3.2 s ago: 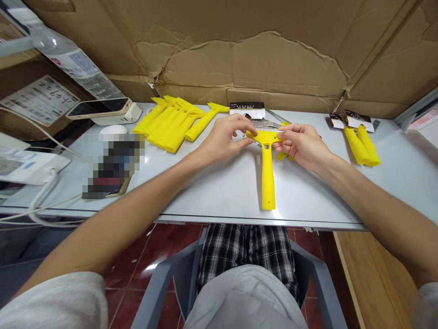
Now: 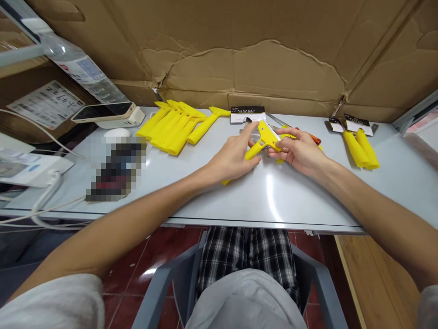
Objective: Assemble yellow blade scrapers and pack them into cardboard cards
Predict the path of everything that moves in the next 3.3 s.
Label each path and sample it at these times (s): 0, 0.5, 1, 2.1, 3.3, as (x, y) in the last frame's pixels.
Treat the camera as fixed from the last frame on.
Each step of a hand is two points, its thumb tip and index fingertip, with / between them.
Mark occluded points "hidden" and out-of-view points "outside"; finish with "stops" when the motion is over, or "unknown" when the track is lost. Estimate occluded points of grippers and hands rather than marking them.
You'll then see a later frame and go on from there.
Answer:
yellow blade scraper: (252, 153) (250, 154) (249, 156) (238, 150) (239, 150)
left hand: (257, 159)/(262, 125) (255, 157)/(259, 129) (251, 159)/(257, 134) (255, 146)/(258, 140) (253, 147)/(251, 141)
right hand: (275, 144)/(276, 132) (273, 147)/(271, 135) (269, 148)/(267, 137) (287, 111)/(276, 128) (273, 156)/(268, 156)

